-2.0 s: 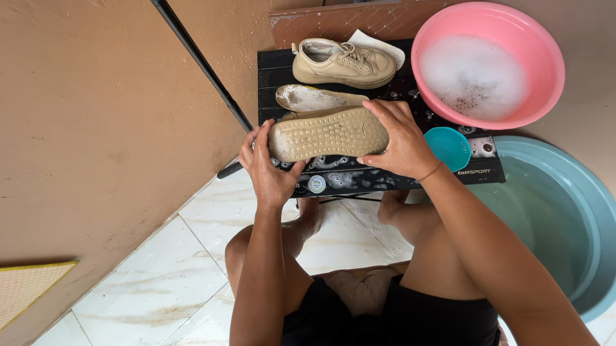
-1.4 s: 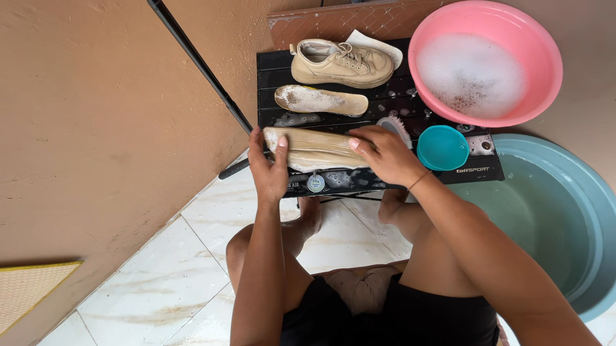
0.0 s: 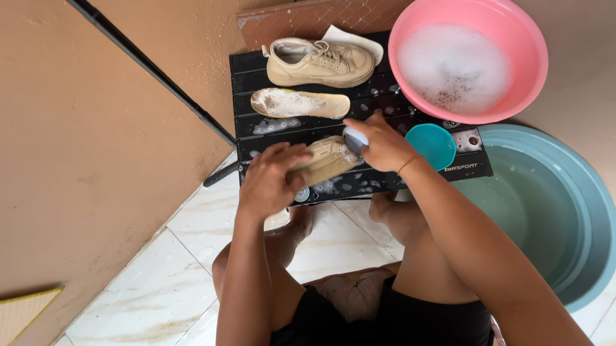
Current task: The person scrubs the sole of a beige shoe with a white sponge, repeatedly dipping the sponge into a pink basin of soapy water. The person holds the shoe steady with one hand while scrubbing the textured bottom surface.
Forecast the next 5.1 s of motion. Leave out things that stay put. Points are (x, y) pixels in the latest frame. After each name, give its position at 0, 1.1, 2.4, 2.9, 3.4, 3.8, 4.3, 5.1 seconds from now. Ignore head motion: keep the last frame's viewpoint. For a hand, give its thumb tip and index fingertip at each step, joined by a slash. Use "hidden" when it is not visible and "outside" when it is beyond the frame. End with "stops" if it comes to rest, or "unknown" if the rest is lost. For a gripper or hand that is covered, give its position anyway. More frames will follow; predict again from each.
beige sneaker: (308, 171) (303, 172) (323, 157) (320, 166) (316, 172) (313, 163) (316, 166) (317, 168)
white and grey scrub brush: (355, 140) (356, 131) (430, 74) (353, 133) (356, 131) (332, 176) (341, 151) (347, 131)
left hand: (302, 178)/(312, 160) (306, 192)/(317, 153) (330, 178)/(327, 132) (317, 192)/(324, 145) (324, 202)/(316, 155) (325, 200)/(316, 155) (324, 201)/(316, 155) (321, 200)/(312, 152)
right hand: (363, 147)/(347, 123) (353, 141)/(346, 108) (427, 90)/(428, 53) (365, 145)/(340, 119) (342, 141)/(345, 124) (322, 194)/(318, 166) (330, 163)/(336, 140) (335, 143)/(342, 121)

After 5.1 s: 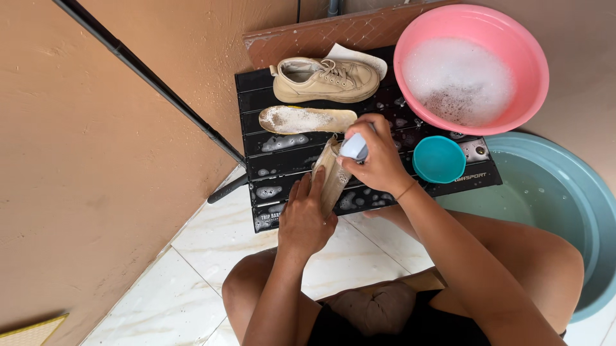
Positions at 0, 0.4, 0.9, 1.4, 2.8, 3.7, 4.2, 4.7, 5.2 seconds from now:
beige sneaker: (325, 185) (321, 187) (319, 190) (316, 197) (317, 202) stops
white and grey scrub brush: (354, 147) (344, 186) (351, 149) (350, 156) (366, 171) (364, 167) (371, 171) (369, 154) (366, 159)
left hand: (331, 217)/(320, 169) (327, 226)/(324, 175) (321, 227)/(325, 176) (313, 228)/(319, 185) (344, 205)/(337, 156) (341, 207)/(337, 160) stops
right hand: (342, 160)/(348, 138) (331, 203)/(334, 178) (340, 160)/(344, 139) (338, 164)/(345, 144) (348, 182)/(363, 160) (347, 176)/(357, 156) (353, 181)/(365, 166) (354, 160)/(365, 144) (353, 160)/(365, 149)

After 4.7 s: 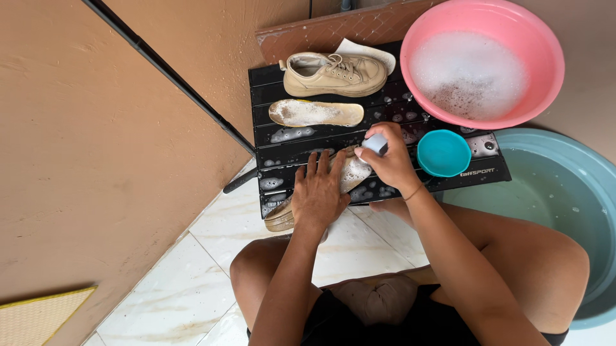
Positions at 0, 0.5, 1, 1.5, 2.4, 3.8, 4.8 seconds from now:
white and grey scrub brush: (372, 145) (369, 150) (367, 160) (370, 152) (371, 146) (381, 153) (367, 151)
right hand: (357, 151)/(368, 135) (355, 151)/(367, 140) (352, 169)/(360, 149) (354, 156)/(365, 146) (355, 152)/(365, 139) (369, 154)/(382, 141) (351, 157)/(367, 131)

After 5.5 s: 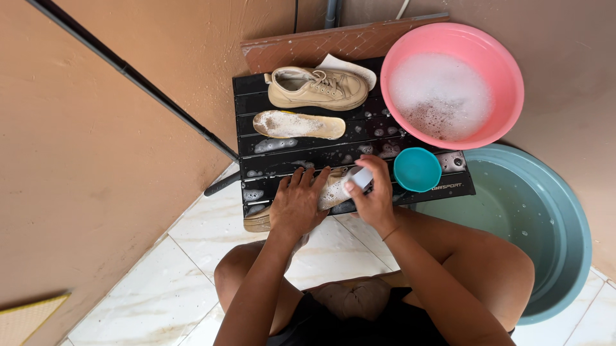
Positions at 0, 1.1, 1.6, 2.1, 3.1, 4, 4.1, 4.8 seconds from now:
white and grey scrub brush: (358, 180) (346, 186) (361, 172) (361, 184) (353, 193) (354, 185) (362, 175) (346, 186)
right hand: (347, 181)/(358, 161) (326, 200)/(343, 170) (346, 176)/(365, 157) (346, 189)/(361, 171) (333, 202)/(352, 178) (337, 190)/(354, 170) (348, 177)/(364, 163) (331, 194)/(344, 172)

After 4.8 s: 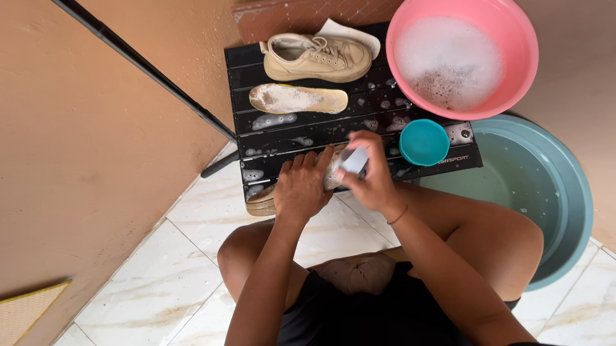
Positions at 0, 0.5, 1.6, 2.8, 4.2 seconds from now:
white and grey scrub brush: (352, 161) (369, 150) (361, 175) (352, 163) (341, 151)
left hand: (328, 192)/(329, 149) (329, 192)/(330, 148) (328, 193)/(330, 148) (319, 190)/(313, 146) (321, 192)/(315, 146)
right hand: (336, 170)/(350, 146) (355, 153)/(371, 136) (342, 185)/(363, 165) (333, 169)/(351, 151) (324, 162)/(339, 137)

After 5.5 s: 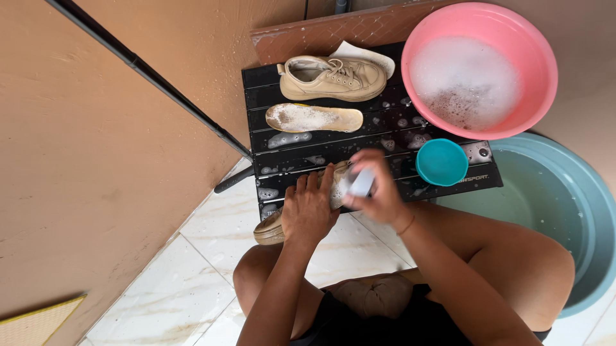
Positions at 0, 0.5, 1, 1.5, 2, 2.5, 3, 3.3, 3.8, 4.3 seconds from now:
white and grey scrub brush: (360, 183) (366, 181) (371, 170) (368, 171) (364, 189) (369, 183) (365, 161) (366, 160) (369, 161) (341, 196)
left hand: (335, 212)/(330, 166) (336, 211)/(330, 166) (336, 211)/(329, 166) (335, 211)/(329, 166) (335, 211)/(328, 166) (336, 211)/(330, 164) (336, 210)/(329, 165) (335, 210)/(329, 165) (308, 227)/(315, 177) (325, 225)/(324, 178)
right hand: (339, 197)/(353, 170) (348, 190)/(365, 173) (355, 171)/(374, 159) (353, 174)/(370, 159) (344, 198)/(363, 183) (352, 186)/(370, 175) (350, 163)/(366, 148) (352, 164)/(367, 148) (355, 161)/(371, 149) (321, 209)/(328, 186)

